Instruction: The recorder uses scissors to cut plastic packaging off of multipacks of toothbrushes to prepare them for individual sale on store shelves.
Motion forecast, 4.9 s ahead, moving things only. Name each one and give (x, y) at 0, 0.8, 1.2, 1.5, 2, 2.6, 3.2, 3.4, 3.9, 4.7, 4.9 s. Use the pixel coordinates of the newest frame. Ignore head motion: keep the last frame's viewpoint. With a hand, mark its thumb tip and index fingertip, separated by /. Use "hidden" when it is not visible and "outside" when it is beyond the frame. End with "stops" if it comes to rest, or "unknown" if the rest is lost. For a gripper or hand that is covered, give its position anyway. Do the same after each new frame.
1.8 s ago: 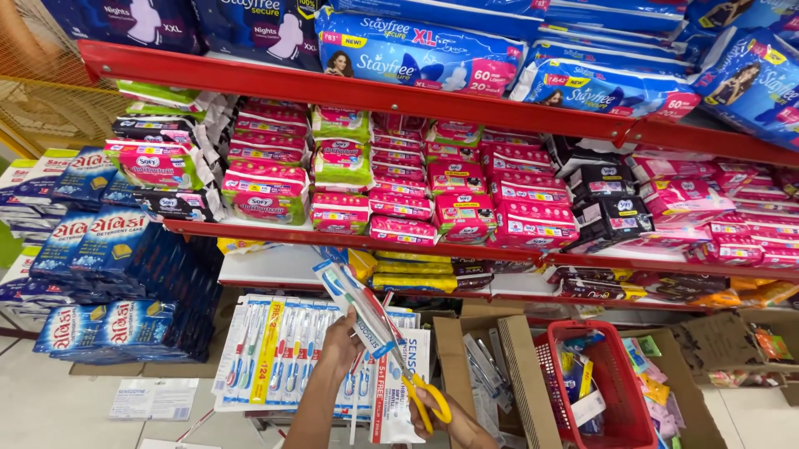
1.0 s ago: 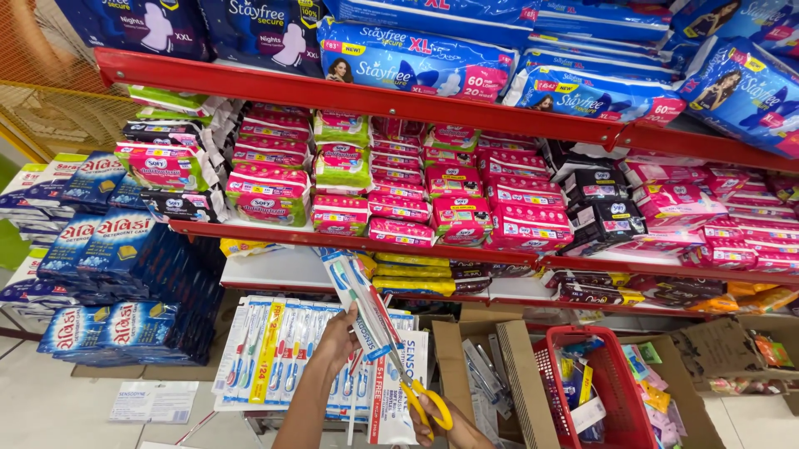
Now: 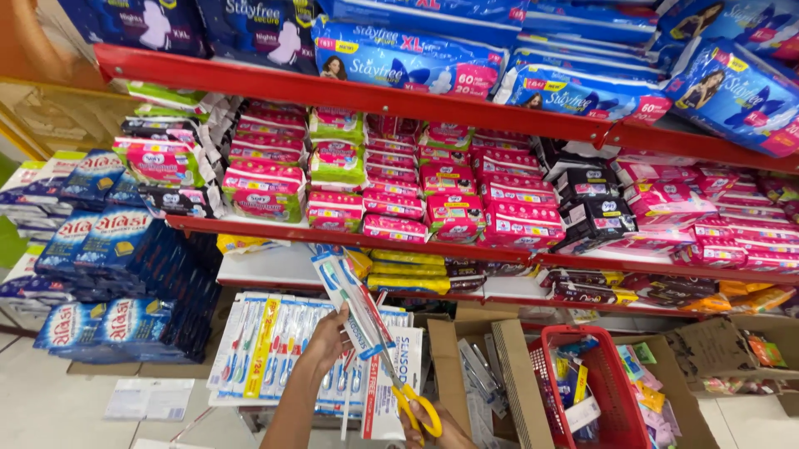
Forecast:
yellow-handled scissors: (404, 394) (397, 392) (391, 400) (390, 394) (395, 394) (390, 397) (397, 397) (399, 396) (402, 396) (451, 431) (469, 356)
Sensodyne toothbrush packs: (352, 303) (359, 299) (357, 301) (356, 298) (361, 293) (363, 307) (373, 310) (377, 314) (383, 314) (325, 294) (376, 326)
left hand: (346, 306)/(357, 311) (350, 302)/(358, 305) (348, 305)/(354, 303) (347, 303)/(352, 299) (362, 307)/(356, 289) (373, 327)/(371, 311) (384, 336)/(376, 314) (385, 336)/(383, 318) (389, 338)/(383, 318) (338, 322)/(339, 301) (374, 358)/(377, 334)
right hand: (414, 401)/(406, 424) (404, 398)/(393, 412) (394, 410)/(387, 429) (397, 401)/(386, 418) (393, 404)/(392, 422) (383, 400)/(385, 420) (386, 404)/(389, 417) (386, 405)/(394, 418) (389, 393)/(395, 413) (444, 429)/(445, 431) (442, 379)/(451, 375)

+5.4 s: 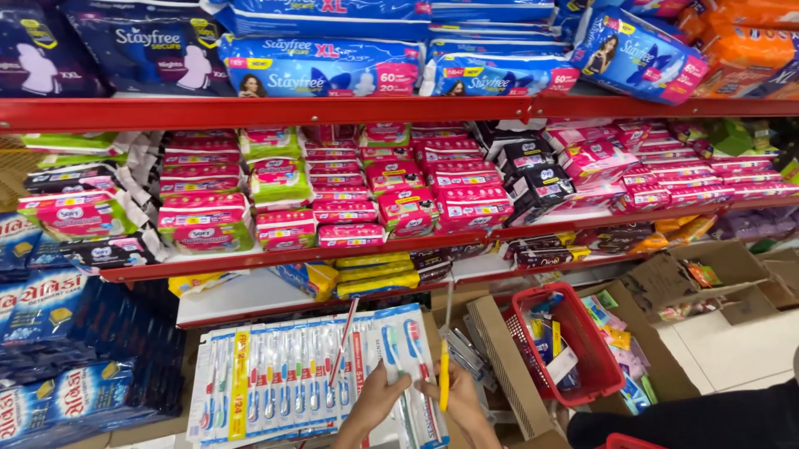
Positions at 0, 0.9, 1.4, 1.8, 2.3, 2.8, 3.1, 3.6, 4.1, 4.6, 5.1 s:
yellow-handled scissors: (444, 352) (533, 340) (540, 323) (568, 329) (543, 326) (538, 328) (515, 327) (510, 335) (507, 328) (504, 309) (532, 312)
Sensodyne toothbrush packs: (411, 374) (492, 368) (498, 372) (505, 372) (504, 361) (492, 359) (470, 333) (453, 371) (482, 357) (480, 360) (498, 357)
single Sensodyne toothbrush pack: hidden hidden (528, 373) (541, 365) (525, 364) (520, 366) (500, 364) (511, 370) (498, 351) (500, 357) (512, 358)
left hand: (408, 378)/(402, 362) (493, 373)/(485, 363) (509, 361)/(504, 357) (514, 369)/(506, 360) (520, 345)/(513, 350) (502, 328)/(497, 336) (480, 326)/(473, 338) (463, 348)/(443, 345) (481, 340)/(476, 339) (476, 331)/(463, 331) (493, 333)/(490, 340)
right hand: (420, 389)/(435, 380) (511, 365)/(513, 355) (517, 334)/(522, 326) (542, 329)/(542, 325) (536, 337)/(532, 339) (521, 348)/(512, 340) (500, 353)/(496, 347) (507, 348)/(504, 349) (498, 345)/(498, 347) (493, 329)/(488, 329) (516, 326)/(507, 317)

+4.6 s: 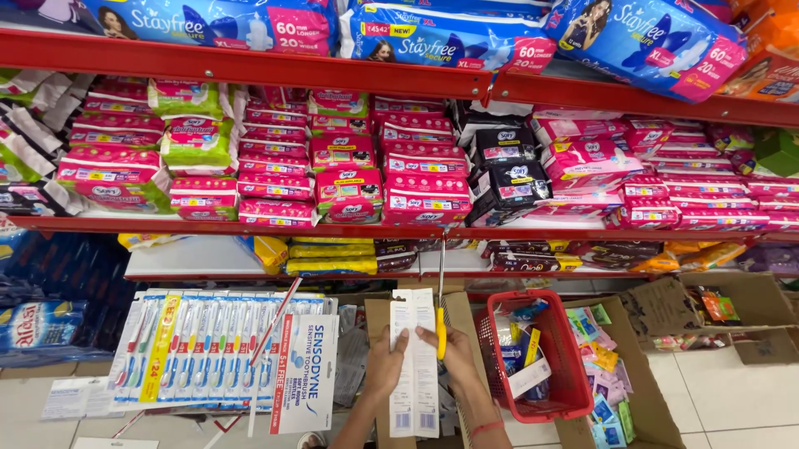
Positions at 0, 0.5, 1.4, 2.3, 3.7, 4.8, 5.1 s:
yellow-handled scissors: (441, 312) (466, 322) (462, 398) (466, 415) (470, 402) (509, 342) (518, 341)
Sensodyne toothbrush packs: (403, 363) (419, 365) (424, 304) (429, 319) (450, 395) (443, 373) (436, 375)
single Sensodyne toothbrush pack: (426, 363) (434, 370) hidden hidden hidden (475, 361) (485, 362)
left hand: (405, 331)/(397, 327) (418, 339)/(420, 343) (417, 315)/(415, 314) (428, 334)/(427, 334) (449, 402)/(448, 400) (436, 365)/(436, 365) (431, 376)/(429, 369)
right hand: (421, 334)/(420, 330) (441, 336)/(439, 323) (476, 420)/(455, 423) (480, 435)/(465, 448) (466, 399)/(465, 419) (481, 345)/(495, 351) (502, 346)/(515, 348)

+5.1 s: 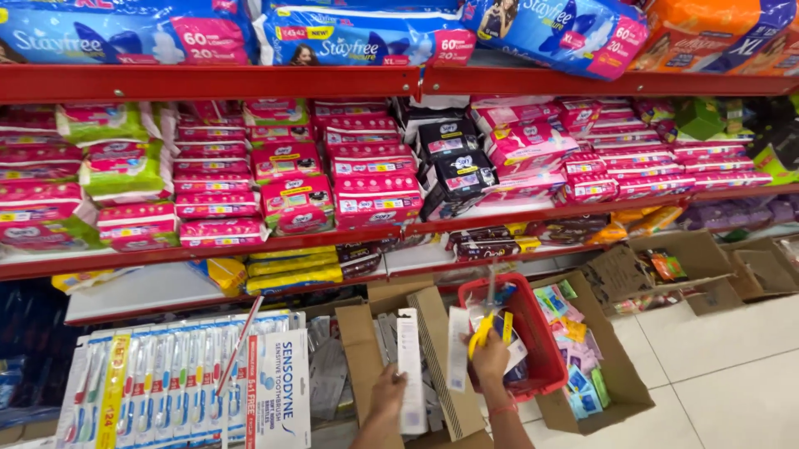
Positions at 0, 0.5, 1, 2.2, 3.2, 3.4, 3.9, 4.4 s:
yellow-handled scissors: (486, 324) (427, 344) (320, 364) (349, 418) (332, 390) (339, 381) (323, 390) (311, 395)
Sensodyne cardboard header card: (278, 390) (278, 390) (288, 385) (291, 424) (304, 395) stops
left hand: (406, 372)/(404, 366) (383, 385)/(385, 379) (260, 413)/(264, 401) (250, 413)/(252, 390) (234, 447)/(235, 425) (232, 440)/(244, 402) (243, 429)/(220, 409) (268, 406)/(276, 413)
right hand: (471, 332)/(484, 331) (423, 369)/(425, 362) (321, 386)/(332, 370) (328, 437)/(353, 431) (320, 415)/(340, 400) (326, 404)/(342, 398) (302, 399)/(310, 403) (282, 414)/(295, 411)

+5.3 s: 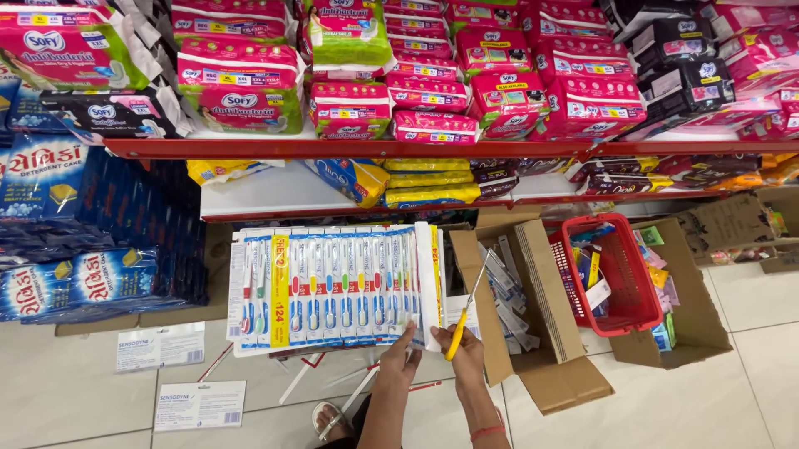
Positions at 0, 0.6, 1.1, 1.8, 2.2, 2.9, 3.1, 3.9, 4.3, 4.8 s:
yellow-handled scissors: (463, 318) (481, 324) (457, 405) (457, 405) (459, 403) (452, 394) (448, 373) (443, 357) (442, 361) (442, 344)
left hand: (413, 325)/(409, 325) (425, 333)/(427, 340) (430, 335)/(418, 331) (425, 336)/(414, 335) (425, 335)/(414, 335) (420, 341)/(409, 336) (421, 341)/(410, 335) (420, 336)/(415, 331) (418, 342)/(412, 336) (418, 344)/(412, 338)
right hand: (436, 330)/(447, 331) (457, 337)/(461, 336) (445, 415)/(450, 424) (458, 412)/(454, 441) (460, 406)/(457, 436) (446, 394)/(445, 423) (441, 376)/(441, 402) (435, 354)/(435, 378) (432, 360)/(434, 382) (431, 346)/(435, 367)

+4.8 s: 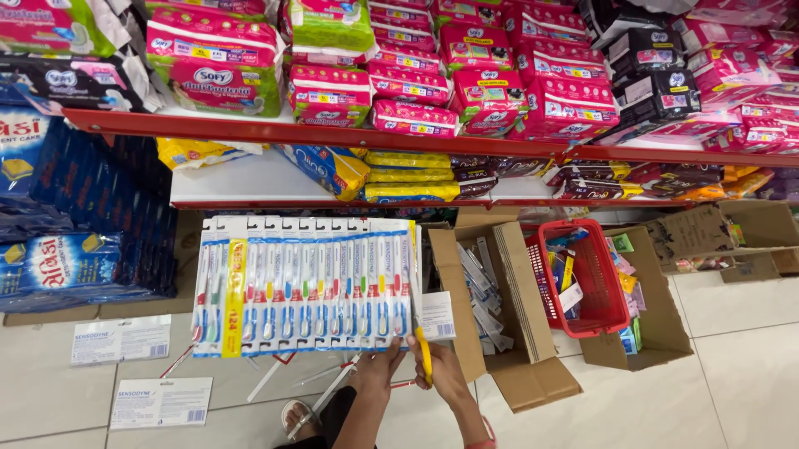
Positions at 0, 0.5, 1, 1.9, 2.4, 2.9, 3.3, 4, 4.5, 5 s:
yellow-handled scissors: (421, 337) (430, 302) (419, 301) (486, 308) (566, 317) (605, 328) (628, 332) (586, 316) (600, 314) (614, 316)
blue-white toothbrush multipack sheet: (306, 287) (302, 290) (301, 298) (402, 292) (512, 243) (570, 210) (590, 215) (591, 220) (576, 228) (569, 240)
left hand: (397, 339)/(391, 332) (393, 350)/(384, 341) (340, 342)/(348, 333) (382, 330)/(382, 306) (510, 302)/(493, 271) (582, 259)/(554, 240) (604, 261)/(574, 243) (606, 263)/(581, 251) (594, 271)/(567, 263) (584, 280)/(562, 272)
right hand: (410, 339)/(414, 360) (412, 309)/(418, 320) (401, 311)/(402, 308) (449, 329)/(453, 320) (558, 330)/(530, 335) (619, 341)/(593, 336) (647, 340)/(612, 352) (592, 326)/(579, 344) (604, 319)/(592, 339) (608, 313)/(605, 339)

